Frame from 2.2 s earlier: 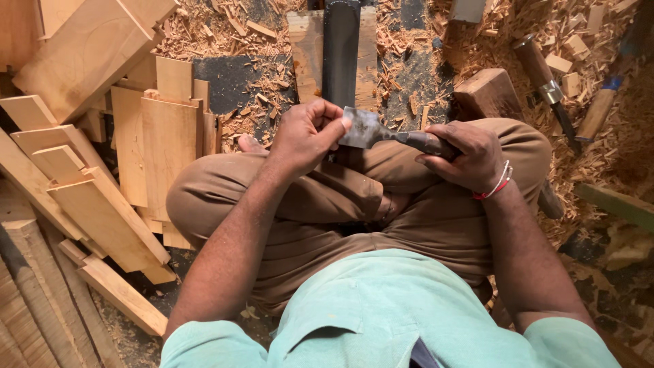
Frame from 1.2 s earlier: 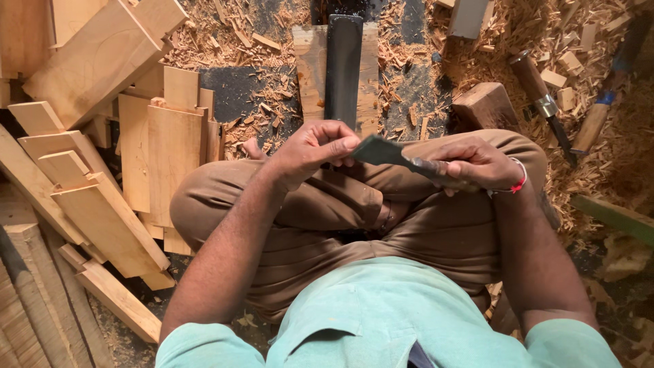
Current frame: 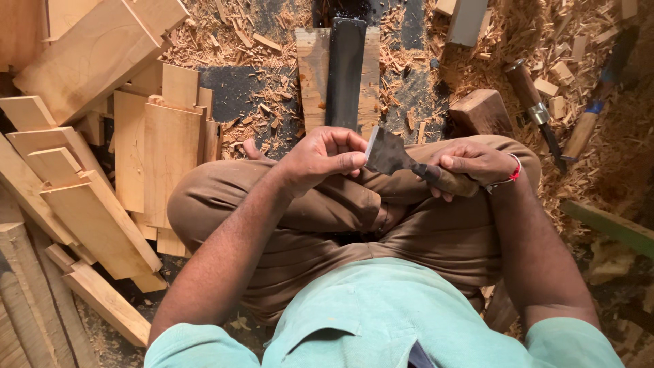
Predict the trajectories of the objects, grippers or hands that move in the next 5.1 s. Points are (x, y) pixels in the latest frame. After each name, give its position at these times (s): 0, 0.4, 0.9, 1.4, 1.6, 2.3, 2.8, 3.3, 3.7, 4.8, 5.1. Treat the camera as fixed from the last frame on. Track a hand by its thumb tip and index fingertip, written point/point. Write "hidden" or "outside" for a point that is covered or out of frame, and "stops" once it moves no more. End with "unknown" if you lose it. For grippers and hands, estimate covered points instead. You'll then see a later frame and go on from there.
wide chisel with dark wooden handle: (419, 169) (443, 40) (433, 62) (424, 82) (420, 89) (419, 101) (417, 103) (414, 115) (415, 103) (410, 134) (417, 76)
left hand: (362, 158)/(368, 156) (327, 99)/(332, 98) (303, 75)/(307, 58) (358, 113)/(345, 70) (439, 114)/(435, 58) (421, 100)/(413, 100) (437, 107)/(412, 98) (431, 114)/(410, 111) (421, 113)/(408, 104) (418, 137)/(407, 124) (418, 88)/(411, 77)
right hand: (445, 160)/(431, 181) (479, 97)/(456, 71) outside unknown

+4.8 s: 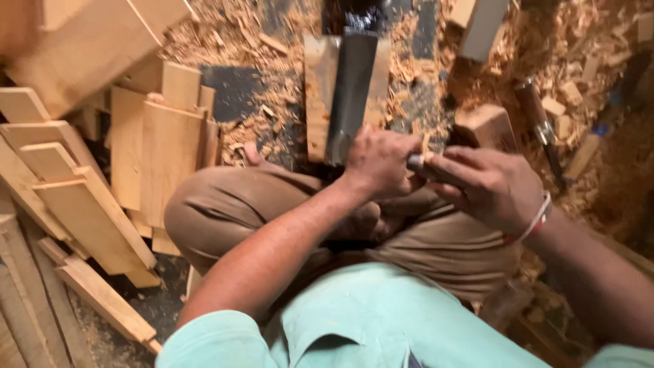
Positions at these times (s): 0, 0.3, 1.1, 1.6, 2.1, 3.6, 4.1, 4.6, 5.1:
wide chisel with dark wooden handle: (414, 162) (423, 105) (422, 123) (425, 120) (422, 119) (430, 113) (421, 109) (420, 128) (420, 132)
left hand: (421, 163)/(411, 150) (423, 114)/(416, 104) (432, 140)/(423, 122) (436, 128)/(423, 116) (434, 131)/(418, 125) (423, 123)/(429, 112) (420, 117)/(422, 110) (424, 138)/(422, 121) (431, 148)/(417, 125)
right hand: (435, 175)/(431, 155) (440, 130)/(440, 105) (436, 152)/(434, 134) (440, 144)/(439, 131) (435, 145)/(436, 127) (449, 137)/(448, 124) (444, 137)/(438, 120) (433, 154)/(434, 131) (435, 155)/(433, 133)

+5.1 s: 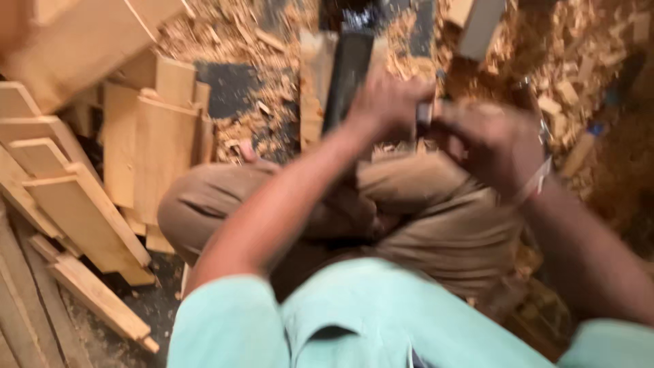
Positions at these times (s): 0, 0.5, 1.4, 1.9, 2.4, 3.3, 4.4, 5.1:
wide chisel with dark wooden handle: (424, 113) (427, 123) (415, 160) (413, 150) (415, 157) (412, 151) (415, 146) (433, 75)
left hand: (434, 131)/(421, 107) (436, 133)/(426, 121) (419, 158)/(411, 146) (418, 132)/(410, 129) (424, 144)/(408, 138) (409, 145)/(407, 137) (420, 137)/(413, 128) (438, 96)/(427, 72)
right hand: (439, 138)/(438, 115) (439, 153)/(439, 133) (435, 170)/(433, 154) (437, 159)/(433, 140) (432, 165)/(430, 144) (429, 170)/(427, 147) (437, 157)/(435, 135) (442, 108)/(447, 87)

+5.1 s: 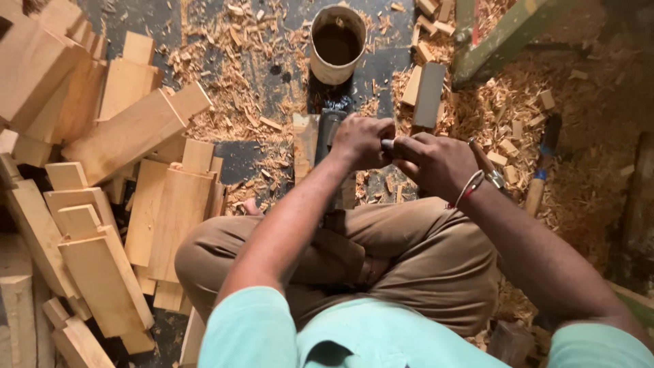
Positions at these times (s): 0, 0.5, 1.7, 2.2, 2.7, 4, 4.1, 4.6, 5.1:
wide chisel with dark wooden handle: (387, 145) (388, 147) (382, 169) (380, 159) (384, 159) (381, 175) (384, 144) (385, 140) (385, 147)
left hand: (396, 161)/(384, 144) (395, 158)/(385, 149) (385, 173)/(379, 164) (390, 164)/(377, 159) (392, 155)/(379, 157) (390, 177)/(380, 172) (391, 159)/(380, 147) (387, 160)/(383, 141) (389, 163)/(383, 147)
right hand: (397, 167)/(397, 151) (399, 167)/(401, 154) (393, 186)/(391, 171) (397, 176)/(391, 160) (394, 175)/(393, 160) (396, 193)/(393, 181) (394, 168)/(393, 152) (396, 161)/(395, 144) (395, 171)/(393, 153)

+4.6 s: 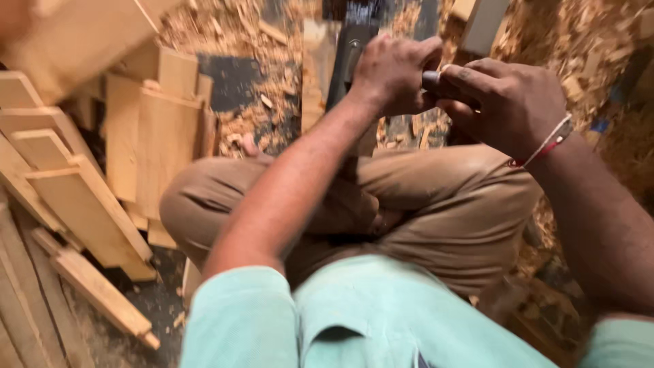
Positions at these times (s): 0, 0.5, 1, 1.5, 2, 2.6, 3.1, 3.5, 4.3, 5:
wide chisel with dark wooden handle: (430, 79) (427, 88) (427, 99) (427, 94) (432, 95) (421, 116) (425, 95) (425, 88) (408, 158) (420, 108)
left hand: (425, 103)/(425, 78) (426, 107)/(423, 86) (456, 119)/(424, 104) (449, 118)/(421, 104) (452, 110)/(428, 96) (429, 118)/(423, 106) (452, 113)/(433, 85) (458, 120)/(436, 78) (424, 155)/(411, 142) (445, 115)/(430, 99)
right hand: (443, 111)/(446, 88) (439, 123)/(440, 99) (435, 136)/(438, 115) (434, 127)/(440, 108) (435, 133)/(438, 112) (424, 146)/(432, 118) (432, 124)/(439, 102) (439, 116)/(438, 98) (423, 167)/(422, 150) (432, 138)/(433, 125)

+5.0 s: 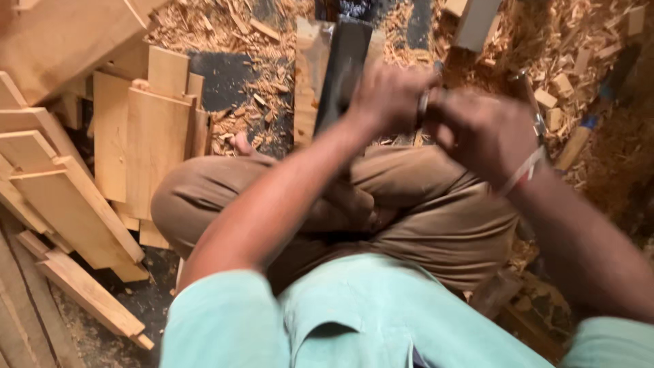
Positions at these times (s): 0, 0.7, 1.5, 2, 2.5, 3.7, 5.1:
wide chisel with dark wooden handle: (423, 102) (451, 54) (421, 157) (415, 147) (414, 147) (421, 143) (430, 164)
left hand: (448, 109)/(433, 93) (454, 80)/(478, 12) (378, 146)/(379, 116) (368, 120)/(368, 105) (367, 104)/(363, 110) (372, 124)/(376, 103) (374, 131)/(378, 123)
right hand: (435, 132)/(436, 118) (458, 87)/(475, 61) (440, 185)/(456, 162) (433, 171)/(447, 148) (433, 171)/(445, 148) (444, 167)/(445, 144) (462, 168)/(433, 168)

